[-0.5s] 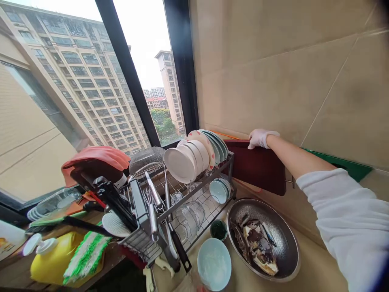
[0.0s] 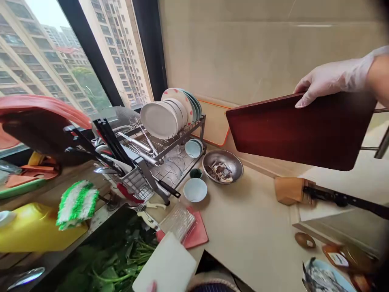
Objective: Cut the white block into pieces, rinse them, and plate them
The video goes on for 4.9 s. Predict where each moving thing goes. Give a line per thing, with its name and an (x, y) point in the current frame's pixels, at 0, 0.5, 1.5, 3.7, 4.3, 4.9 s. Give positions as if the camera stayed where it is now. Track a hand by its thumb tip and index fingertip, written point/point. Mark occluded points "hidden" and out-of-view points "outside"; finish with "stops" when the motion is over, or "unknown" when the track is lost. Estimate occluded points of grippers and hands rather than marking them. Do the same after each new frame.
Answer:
white rice cake block: hidden outside (240, 254) (220, 244) stops
dark red cutting board: (301, 130) (304, 265) (249, 229) (244, 230) stops
right hand: (314, 58)/(315, 90) (306, 222)/(300, 215) (260, 214)/(257, 214) (222, 245)/(222, 243) (225, 241)/(226, 239) (224, 244)/(223, 240)

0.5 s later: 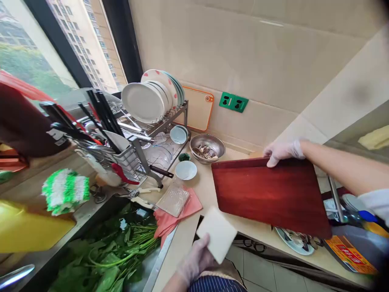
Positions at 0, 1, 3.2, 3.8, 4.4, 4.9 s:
white rice cake block: (217, 234) (227, 205) (212, 201) stops
dark red cutting board: (267, 193) (232, 191) (229, 191) stops
left hand: (206, 237)/(217, 228) (222, 206)/(224, 200) (217, 201)/(212, 199) unknown
right hand: (268, 166)/(264, 165) (239, 177)/(237, 179) (214, 200)/(214, 201) (216, 196)/(216, 196) (216, 200)/(214, 198) (216, 200)/(209, 194)

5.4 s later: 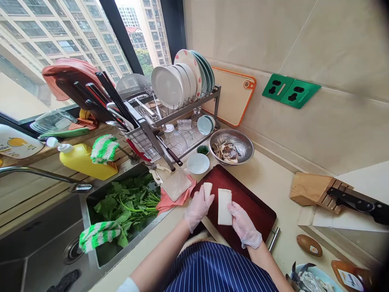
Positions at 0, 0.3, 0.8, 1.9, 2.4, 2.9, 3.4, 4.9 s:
white rice cake block: (225, 207) (227, 217) (218, 218) (211, 221) (211, 222) (210, 221) (213, 212) (223, 207)
right hand: (228, 203)/(223, 202) (228, 206)/(223, 209) (222, 205)/(217, 204) (215, 204)/(214, 210) (217, 204)/(214, 207) (215, 202)/(210, 205) (218, 201)/(213, 206) (236, 201)/(233, 204)

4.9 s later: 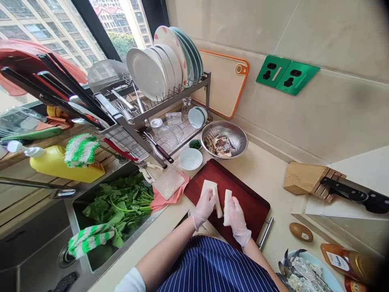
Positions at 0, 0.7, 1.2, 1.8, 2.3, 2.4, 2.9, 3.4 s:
white rice cake block: (217, 203) (217, 226) (218, 230) (219, 209) (216, 213) (216, 213) (209, 212) (213, 229)
white rice cake strip: (227, 207) (222, 196) stops
left hand: (218, 195)/(216, 196) (217, 208)/(215, 213) (219, 210)/(216, 216) (219, 212)/(219, 211) (218, 212)/(217, 217) (219, 215)/(216, 216) (210, 208)/(205, 205) (218, 220)/(212, 222)
right hand: (230, 197)/(227, 198) (214, 206)/(214, 215) (219, 208)/(215, 215) (223, 200)/(221, 203) (218, 205)/(218, 209) (221, 203)/(221, 207) (217, 216)/(219, 222) (211, 213)/(211, 216)

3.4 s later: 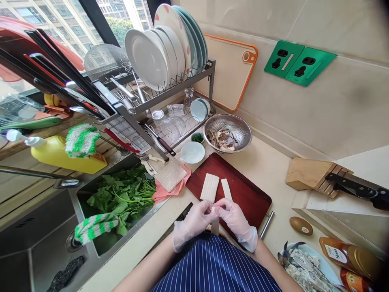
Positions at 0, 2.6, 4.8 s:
white rice cake block: (215, 221) (221, 195) (230, 223)
left hand: (220, 212)/(214, 215) (221, 188)/(224, 192) unknown
right hand: (213, 206)/(213, 208) (226, 193)/(221, 194) (237, 202)/(236, 210)

